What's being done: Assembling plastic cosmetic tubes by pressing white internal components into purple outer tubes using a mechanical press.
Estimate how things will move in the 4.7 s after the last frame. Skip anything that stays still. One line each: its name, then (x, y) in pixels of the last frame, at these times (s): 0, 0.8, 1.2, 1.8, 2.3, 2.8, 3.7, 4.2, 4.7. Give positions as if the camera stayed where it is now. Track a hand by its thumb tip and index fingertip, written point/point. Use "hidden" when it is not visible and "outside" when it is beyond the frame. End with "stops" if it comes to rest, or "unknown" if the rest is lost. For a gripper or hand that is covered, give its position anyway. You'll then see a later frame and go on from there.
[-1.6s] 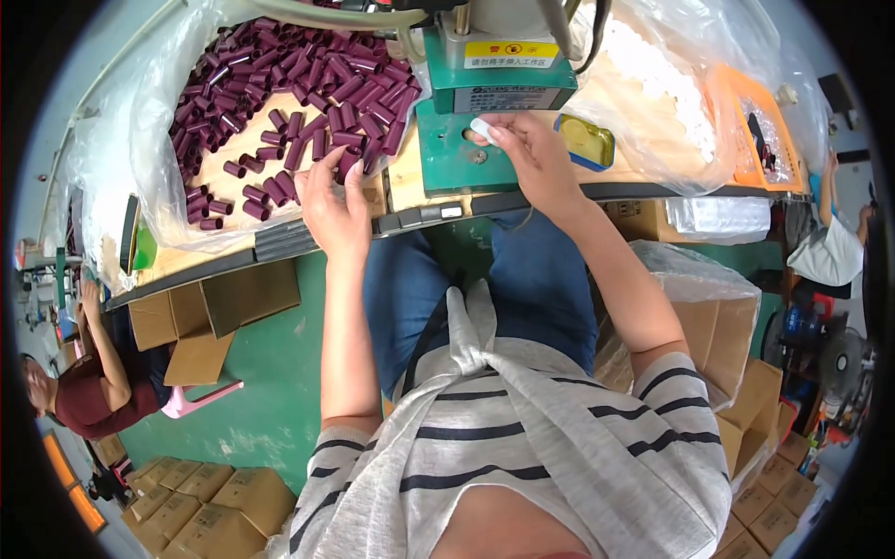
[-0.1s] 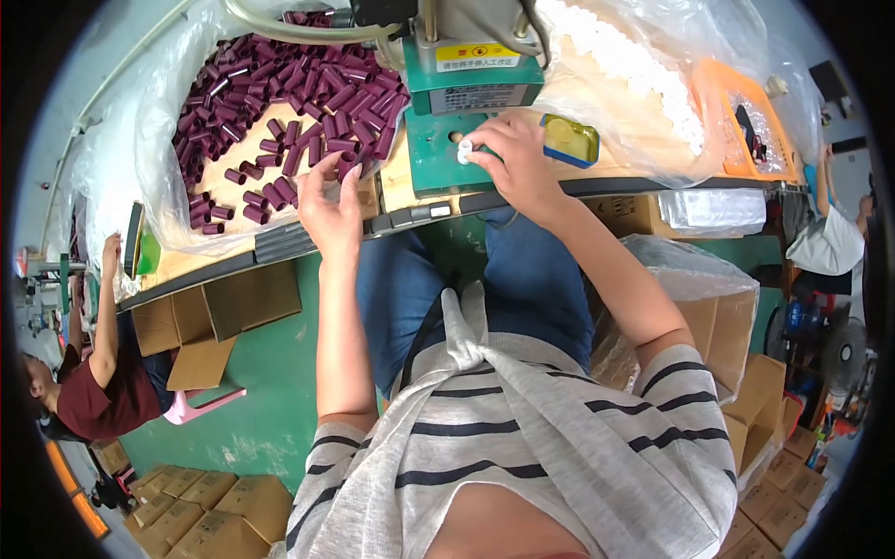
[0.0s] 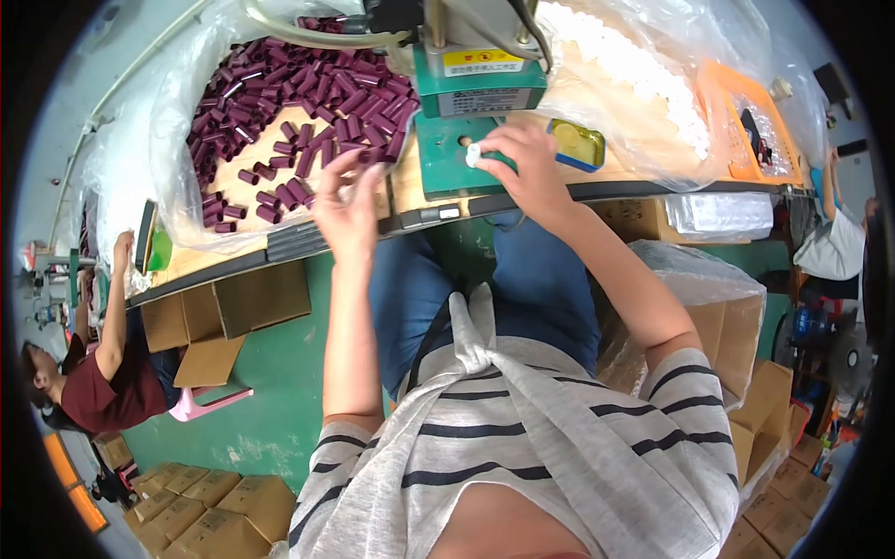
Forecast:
purple outer tube: (371, 155) (473, 133) (473, 143) (477, 146) stops
white plastic inner component: hidden hidden hidden hidden hidden (677, 119) (556, 144) (486, 135) (478, 143)
left hand: (379, 169)/(363, 153) (476, 148)/(472, 125) (473, 159)/(471, 138) (473, 162)/(468, 140) (471, 161)/(468, 143) (429, 156)/(413, 126) (338, 155)/(324, 141) (344, 153)/(324, 150) (344, 150)/(325, 152)
right hand: (484, 163)/(482, 152) (536, 177)/(531, 166) (505, 163)/(504, 139) (479, 159)/(481, 138) (476, 161)/(480, 144) (677, 127)/(675, 114) (564, 149)/(557, 134) (497, 142)/(489, 123) (485, 157)/(469, 132)

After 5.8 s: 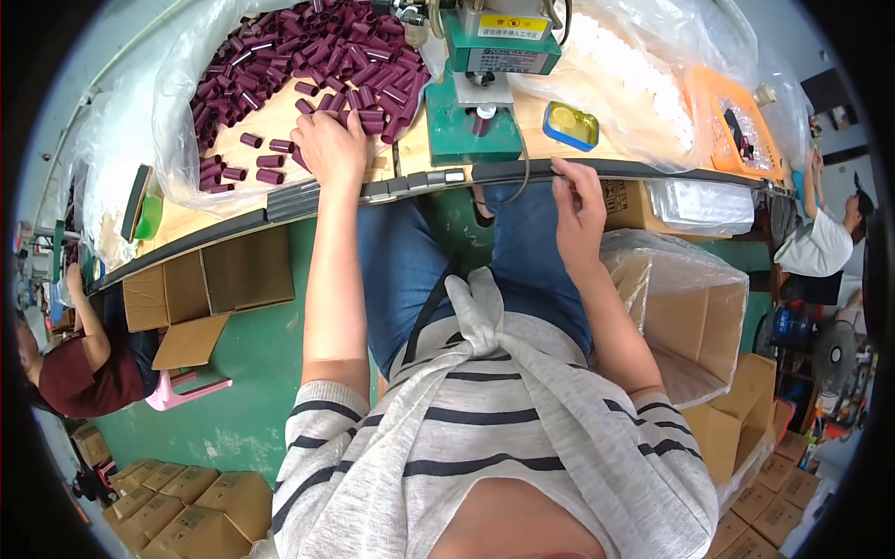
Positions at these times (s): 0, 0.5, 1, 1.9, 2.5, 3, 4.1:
purple outer tube: (481, 124) (485, 126) (489, 127) (477, 121) (564, 130) hidden hidden
white plastic inner component: (487, 109) (486, 115) (489, 117) (476, 114) (561, 121) hidden hidden
purple outer tube: hidden hidden hidden hidden (344, 121) (366, 114) (366, 133)
left hand: (353, 116)/(331, 120) (351, 120)/(329, 130) (352, 124)/(333, 127) (349, 132)/(330, 130) (361, 122)/(347, 108) (377, 119)/(362, 109) (381, 131)/(365, 124)
right hand: (555, 180)/(553, 161) (463, 131)/(479, 128) (469, 127)/(474, 122) (458, 129)/(474, 127) (542, 123)/(540, 129) (680, 264)/(672, 257) (534, 45)/(526, 48)

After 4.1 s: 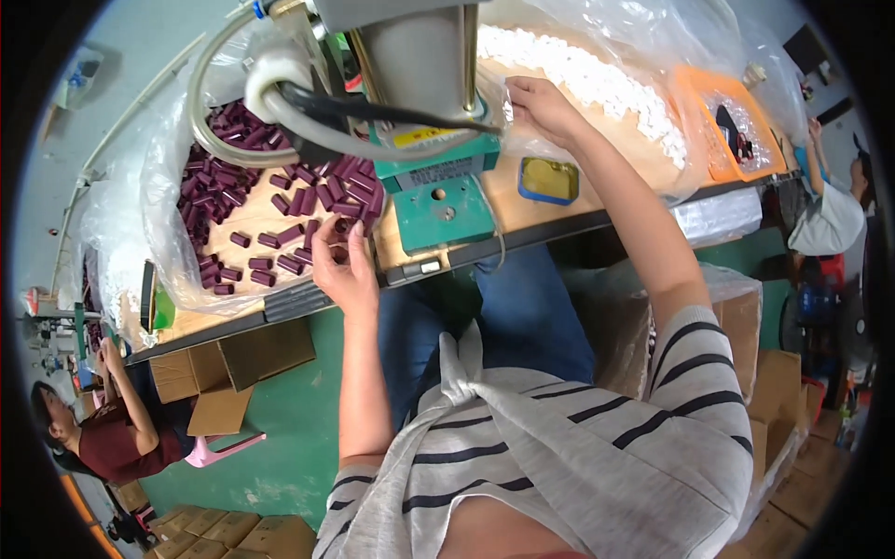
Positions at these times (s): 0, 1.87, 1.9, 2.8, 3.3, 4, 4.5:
purple outer tube: (341, 228) (437, 245) (441, 245) (450, 203) stops
left hand: (356, 224)/(339, 218) (443, 252)/(426, 227) (442, 252)/(428, 227) (394, 232)/(393, 218) (435, 225)/(425, 207) (458, 206)/(448, 183) (423, 220)/(400, 188)
right hand: (502, 88)/(495, 91) (449, 258)/(446, 220) (450, 259)/(447, 223) (453, 217)/(451, 196) (456, 214)/(448, 196) (462, 213)/(451, 196) (486, 197)/(484, 172)

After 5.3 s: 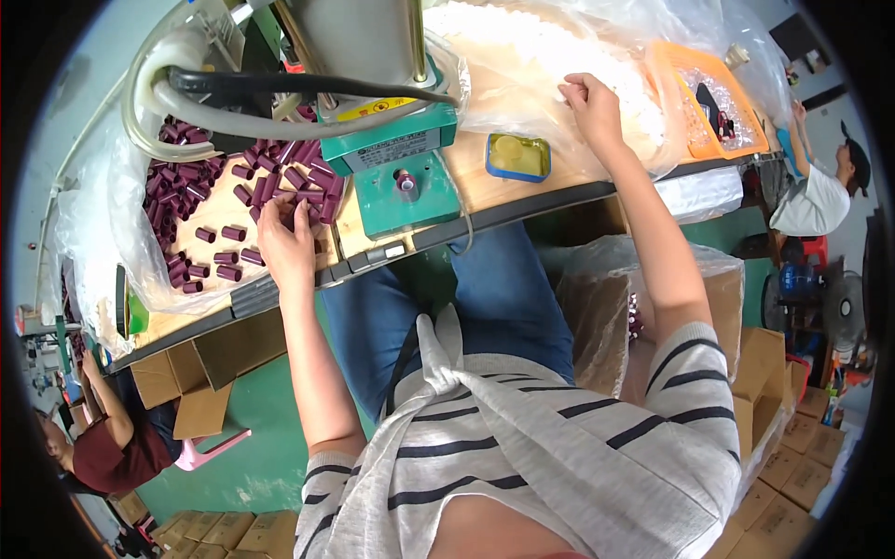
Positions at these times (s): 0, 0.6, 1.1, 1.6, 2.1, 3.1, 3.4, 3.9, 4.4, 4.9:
white plastic inner component: (565, 92) (502, 151) (415, 171) (411, 177) (417, 166) (229, 335) (195, 396) hidden hidden hidden
white plastic inner component: hidden hidden hidden hidden hidden hidden hidden (598, 108) (519, 143) (496, 140)
left hand: (302, 201)/(291, 199) (306, 202)/(295, 197) (308, 201)/(297, 197) (309, 200)/(297, 196) (307, 200)/(296, 193) (232, 328)/(224, 325) (192, 390)/(189, 395) (223, 311)/(211, 300) (326, 226)/(325, 213) (329, 227)/(327, 213)
right hand: (565, 95)/(570, 87) (505, 158)/(496, 147) (425, 178)/(421, 158) (418, 184)/(403, 166) (417, 179)/(411, 158) (620, 88)/(624, 78) (600, 89)/(597, 82) (591, 108)/(594, 100) (527, 149)/(522, 133) (503, 150)/(496, 136)

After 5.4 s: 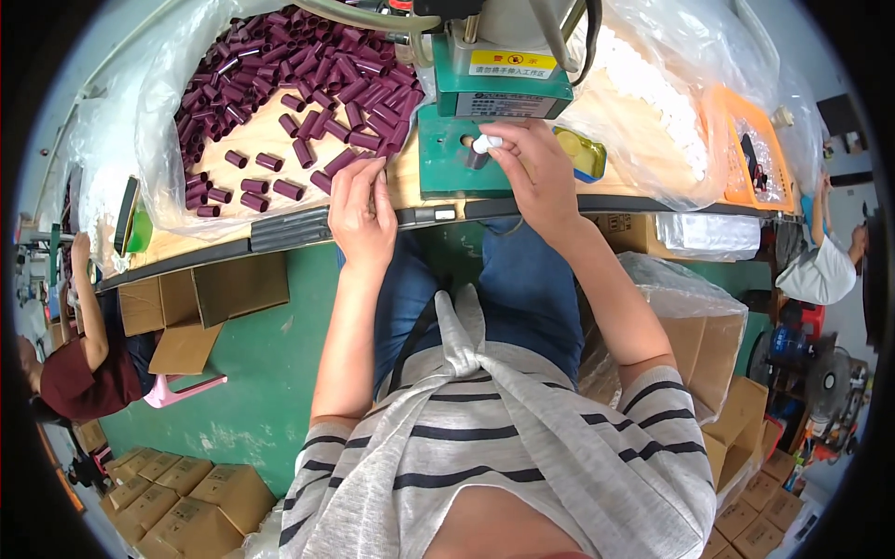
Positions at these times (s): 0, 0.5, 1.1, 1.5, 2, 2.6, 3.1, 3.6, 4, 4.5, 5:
left hand: (378, 175)/(380, 162) (381, 168)/(380, 155) (384, 166)/(382, 153) (383, 164)/(381, 151) (384, 170)/(383, 156) (387, 172)/(385, 156) (385, 172)/(386, 160) (404, 147)/(402, 124) (433, 127)/(427, 108) (429, 132)/(420, 111) (359, 204)/(356, 181)
right hand: (495, 152)/(487, 130) (517, 152)/(517, 121) (580, 191)/(580, 171) (526, 174)/(536, 148) (460, 163)/(470, 152) (466, 162)/(479, 160) (463, 159)/(471, 152) (466, 167)/(475, 160) (460, 170)/(476, 167) (458, 165)/(475, 163) (457, 163)/(475, 161)

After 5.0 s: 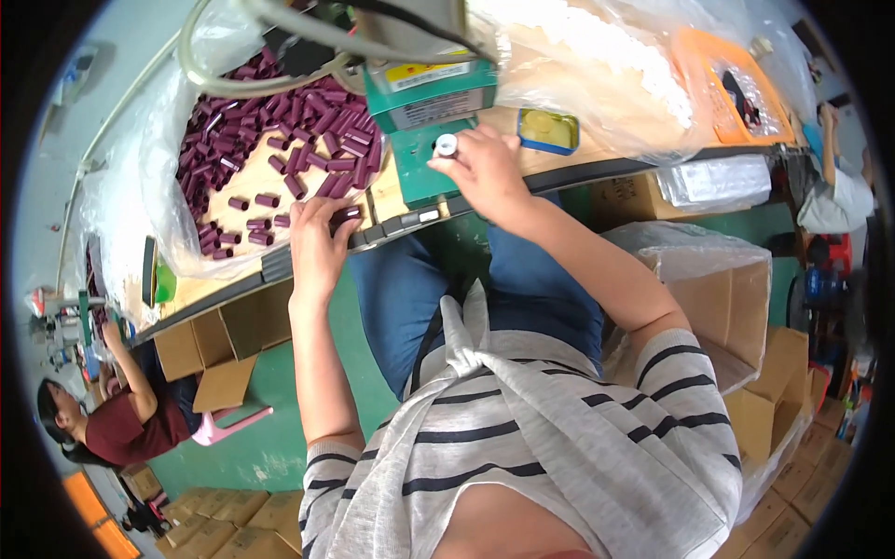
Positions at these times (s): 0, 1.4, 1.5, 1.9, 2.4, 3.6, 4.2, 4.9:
purple outer tube: (345, 214) (359, 176) (355, 182) (363, 179) (361, 179) (364, 178) (424, 175) (446, 146)
clear plastic bag of white parts: (594, 70) (594, 70) (588, 58) (586, 56) (571, 57) (595, 63) stops
left hand: (354, 222)/(347, 202) (364, 183)/(349, 173) (363, 184)/(349, 175) (370, 181)/(355, 173) (367, 183)/(357, 172) (376, 181)/(359, 171) (434, 186)/(420, 167) (463, 161)/(444, 138)
right hand: (432, 165)/(449, 160) (507, 70)/(505, 52) (468, 73)/(461, 48) (482, 69)/(473, 50) (584, 69)/(592, 67) (452, 161)/(456, 154) (441, 192)/(443, 151) (565, 131)/(562, 120)

